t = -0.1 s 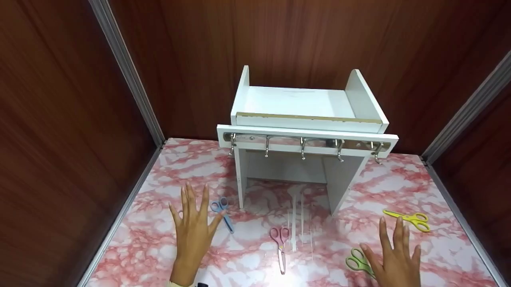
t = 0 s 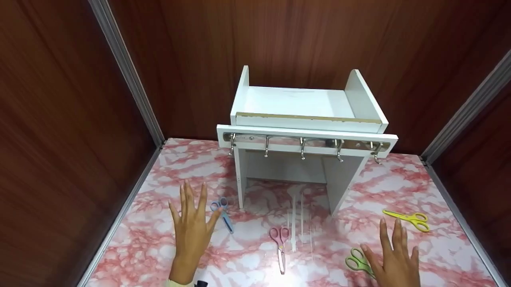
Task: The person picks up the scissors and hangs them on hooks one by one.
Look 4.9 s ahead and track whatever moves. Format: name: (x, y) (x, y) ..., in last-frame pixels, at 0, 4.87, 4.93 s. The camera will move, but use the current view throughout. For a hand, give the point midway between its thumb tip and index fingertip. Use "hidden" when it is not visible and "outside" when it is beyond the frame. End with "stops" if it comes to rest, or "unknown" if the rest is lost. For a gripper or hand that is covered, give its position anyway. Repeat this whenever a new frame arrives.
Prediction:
left hand: (218, 194) (235, 123) (235, 123)

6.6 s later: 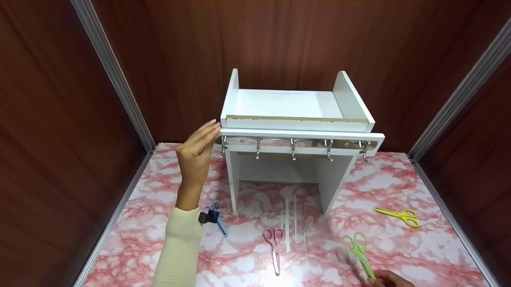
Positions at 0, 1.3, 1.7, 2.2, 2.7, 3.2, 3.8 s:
green scissors: (359, 254) (362, 241) (361, 238) (360, 233) (359, 230) (361, 223) (362, 216)
right hand: (372, 271) (373, 258) (374, 254) (373, 249) (372, 246) (372, 241) (373, 234)

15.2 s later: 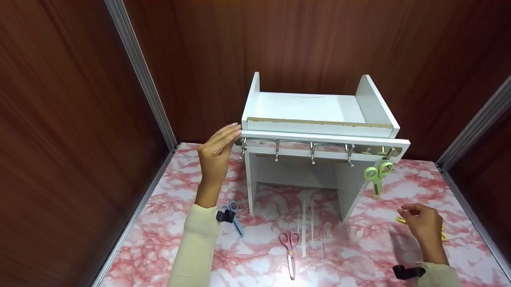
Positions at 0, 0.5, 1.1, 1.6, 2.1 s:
right hand: (405, 205) (409, 212) (409, 216) stops

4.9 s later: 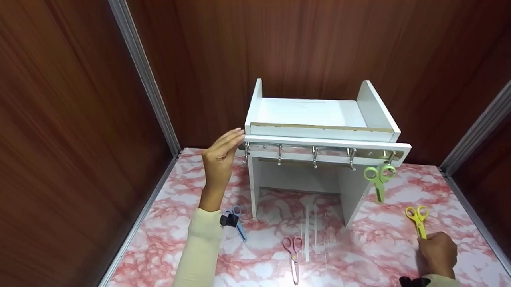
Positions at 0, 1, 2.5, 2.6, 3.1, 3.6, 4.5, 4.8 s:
yellow scissors: (418, 222) (415, 222) (424, 218) (423, 218) (423, 217) (426, 213) (427, 210) (423, 210)

